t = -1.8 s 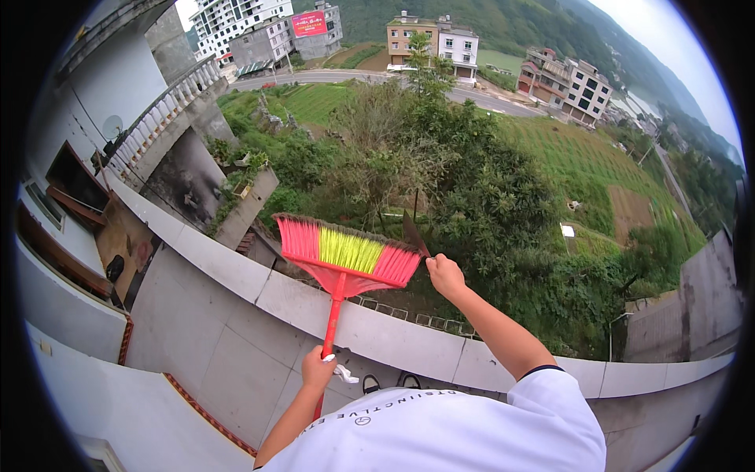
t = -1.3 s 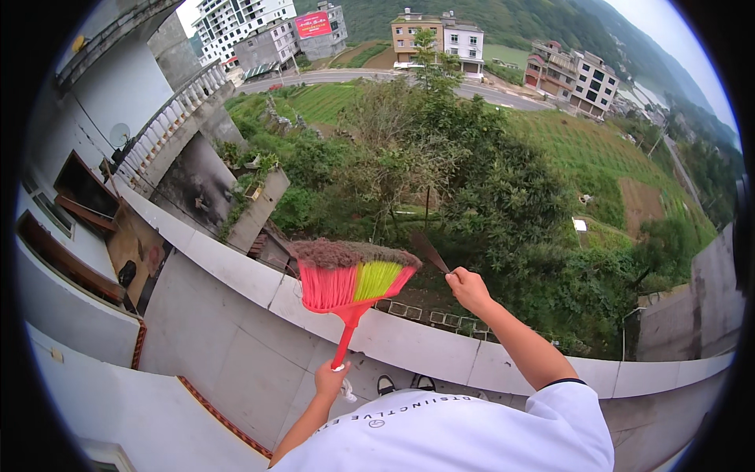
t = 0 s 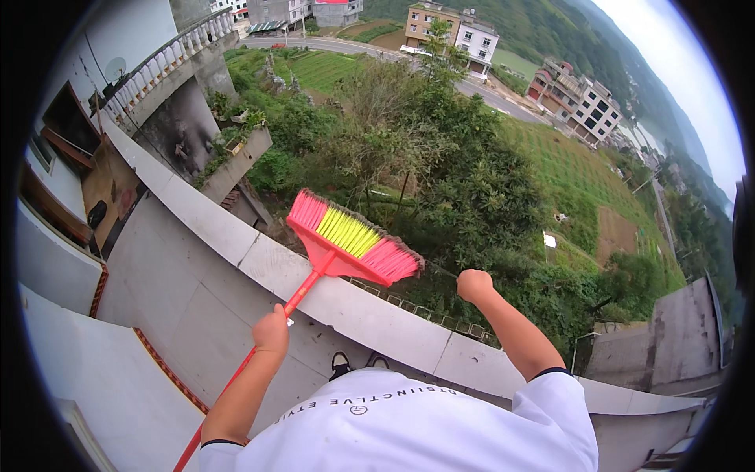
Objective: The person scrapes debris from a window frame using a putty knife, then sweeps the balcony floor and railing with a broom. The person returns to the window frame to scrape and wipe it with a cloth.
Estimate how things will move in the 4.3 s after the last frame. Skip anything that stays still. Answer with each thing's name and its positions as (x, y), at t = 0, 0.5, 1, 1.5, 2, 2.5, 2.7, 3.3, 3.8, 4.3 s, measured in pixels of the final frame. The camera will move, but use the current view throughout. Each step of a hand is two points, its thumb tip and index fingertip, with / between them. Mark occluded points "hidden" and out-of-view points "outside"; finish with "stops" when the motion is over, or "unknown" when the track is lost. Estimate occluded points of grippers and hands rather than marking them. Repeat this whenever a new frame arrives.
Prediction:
red broom with pink and yellow bristles: (333, 256) (332, 252) (324, 251) (318, 248) (327, 247) (336, 251) (331, 251) (338, 249) (342, 249) (351, 250)
metal putty knife: (446, 271) (462, 252) (473, 248) (421, 215) (442, 200) (412, 217) (363, 188) (408, 255) (409, 247) (394, 230)
small white cloth: (290, 322) (299, 324) (299, 350) (294, 345) (306, 326) (311, 329) (311, 331) (317, 327) hidden hidden
left hand: (280, 322)/(277, 320) (287, 324)/(283, 324) (292, 327)/(286, 323) (292, 320)/(286, 315) (298, 324)/(293, 320) (303, 324)/(299, 321) (303, 326)/(299, 323) (306, 321)/(303, 320) (308, 317)/(305, 316) (309, 316)/(306, 315)
right hand: (450, 275)/(455, 273) (461, 260)/(470, 264) (472, 260)/(478, 264) (428, 244)/(435, 247) (445, 227)/(449, 234) (420, 234)/(427, 243) (382, 223)/(386, 219) (408, 253)/(416, 253) (404, 236)/(412, 234) (395, 230)/(403, 230)

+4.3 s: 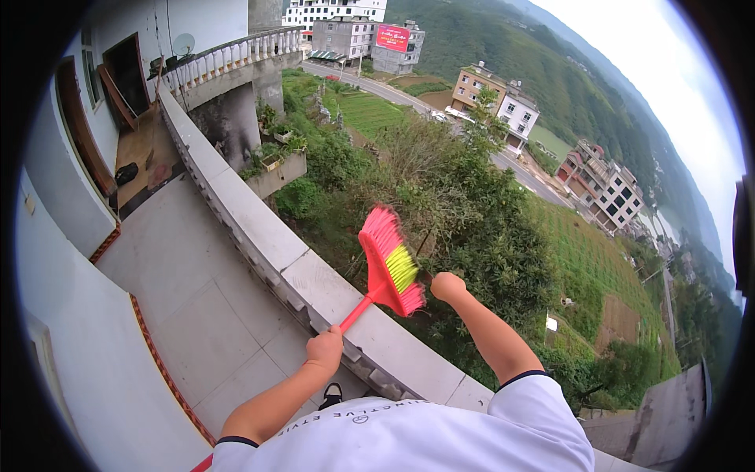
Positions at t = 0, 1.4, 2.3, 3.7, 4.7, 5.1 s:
red broom with pink and yellow bristles: (382, 287) (371, 283) (363, 279) (317, 331) (333, 275) (334, 273)
metal putty knife: (425, 277) (443, 302) (501, 323) (440, 333) (413, 293) (391, 245)
small white cloth: hidden (330, 349) (324, 353) (280, 347) (264, 341) (271, 348)
left hand: (329, 338)/(325, 336) (320, 342)/(317, 340) (318, 351)/(313, 344) (291, 345)/(288, 340) (281, 320)/(276, 319) (283, 329)/(278, 328)
right hand: (426, 277)/(431, 279) (445, 308)/(450, 315) (502, 348)/(494, 357) (460, 358)/(464, 358) (421, 303)/(425, 308) (410, 271)/(410, 275)

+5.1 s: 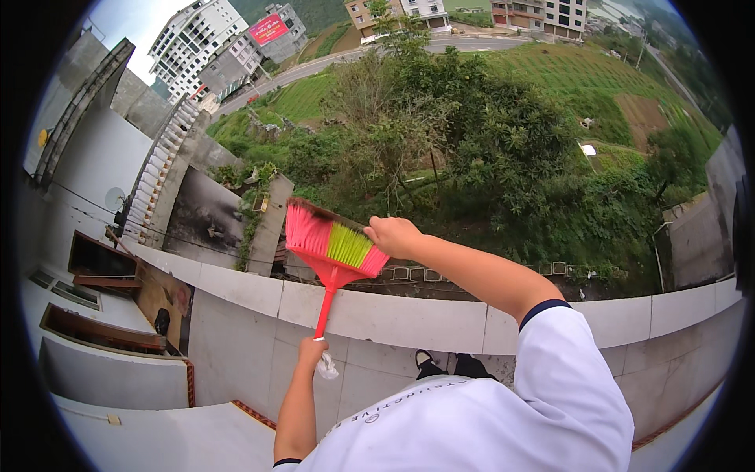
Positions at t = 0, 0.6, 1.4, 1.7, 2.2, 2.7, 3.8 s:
metal putty knife: (344, 221) (434, 250) (382, 241) (346, 178) (384, 214) (370, 197) (334, 198)
right hand: (378, 231)/(385, 232) (433, 253)/(438, 252) (410, 248)/(416, 247) (368, 196)/(381, 204) (404, 220)/(411, 233) (390, 207)/(399, 222) (360, 215)/(373, 213)

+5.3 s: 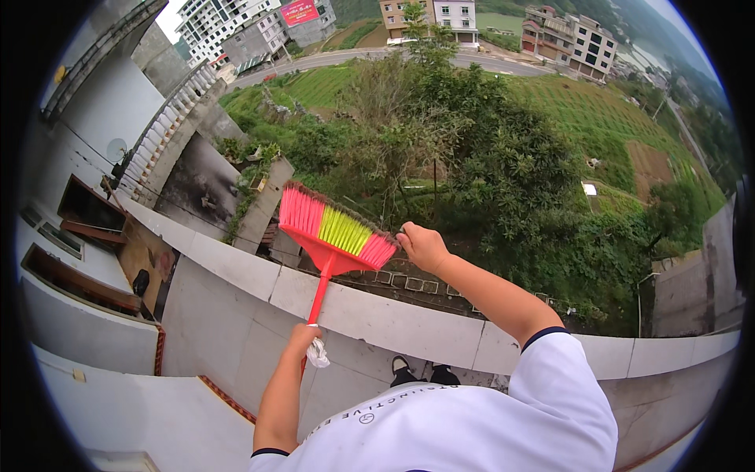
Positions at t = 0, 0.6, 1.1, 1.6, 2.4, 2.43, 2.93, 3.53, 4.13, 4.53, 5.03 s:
red broom with pink and yellow bristles: (333, 256) (317, 252) (236, 326) (286, 428) (313, 430) (313, 428) (351, 348) (373, 292) (362, 290) (353, 291) (362, 289)
metal putty knife: (387, 235) (391, 226) (316, 291) (277, 376) (315, 430) (315, 427) (444, 308) (497, 281) (449, 249) (380, 195) (432, 225)
small white cloth: (317, 353) (330, 353) (318, 398) (337, 442) (352, 419) (352, 418) (363, 400) (354, 368) (340, 365) (335, 364) (333, 363)
left hand: (318, 333)/(318, 336) (326, 333)/(324, 334) (301, 382)/(300, 386) (320, 438)/(316, 439) (341, 455)/(330, 454) (341, 453)/(330, 452) (354, 385)/(346, 381) (358, 351)/(350, 351) (348, 349)/(340, 346) (340, 353)/(331, 350) (341, 349)/(334, 346)
right hand: (406, 240)/(415, 239) (406, 257)/(417, 260) (343, 326)/(354, 322) (313, 399)/(320, 393) (354, 444)/(362, 439) (356, 441)/(364, 437) (486, 332)/(478, 336) (517, 285)/(517, 280) (468, 256)/(475, 246) (421, 218)/(432, 212) (465, 215)/(464, 213)

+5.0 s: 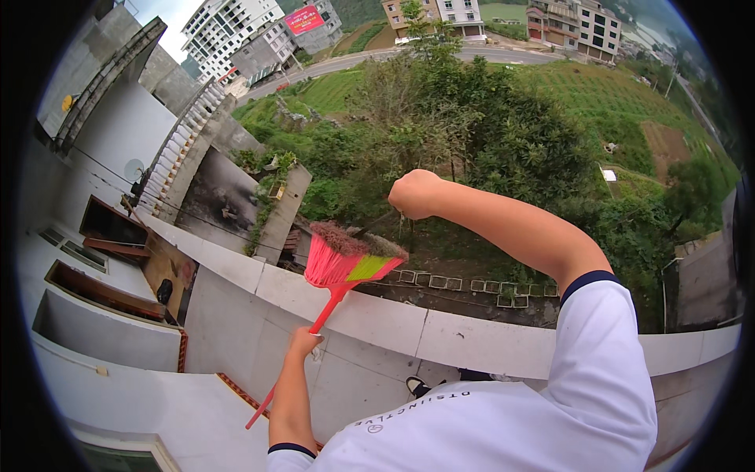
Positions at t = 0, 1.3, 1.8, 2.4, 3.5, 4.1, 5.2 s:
red broom with pink and yellow bristles: (342, 284) (331, 286) (328, 288) (329, 290) (328, 272) (335, 272) (339, 271)
metal putty knife: (377, 221) (374, 214) (352, 222) (386, 251) (341, 204) (343, 198) (353, 224)
right hand: (409, 209)/(410, 207) (409, 222)/(406, 218) (387, 226)/(388, 223) (419, 254)/(422, 247) (379, 214)/(382, 212) (382, 214)/(383, 211) (385, 238)/(388, 234)

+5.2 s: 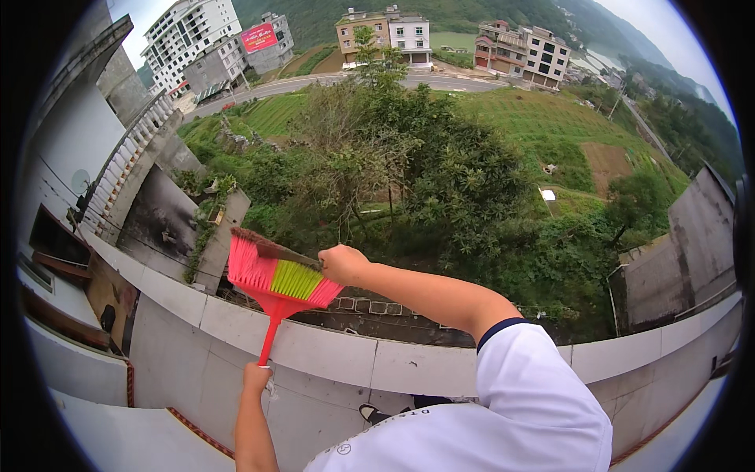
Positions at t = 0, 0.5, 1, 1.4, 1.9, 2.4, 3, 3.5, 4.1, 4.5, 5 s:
red broom with pink and yellow bristles: (280, 303) (279, 305) (282, 310) (282, 317) (278, 315) (272, 319) (261, 332) (261, 333) (271, 324) (274, 318) (257, 322)
metal putty knife: (293, 256) (300, 245) (281, 223) (296, 221) (312, 229) (311, 232) (294, 282) (312, 286) (380, 274) (318, 265) (358, 277)
right hand: (326, 269)/(328, 265) (331, 261)/(334, 257) (317, 243)/(319, 239) (333, 235)/(336, 231) (348, 237)/(346, 234) (348, 246)/(348, 240) (335, 278)/(330, 272) (358, 284)/(356, 281) (410, 277)/(409, 278) (355, 266)/(350, 264) (398, 280)/(393, 279)

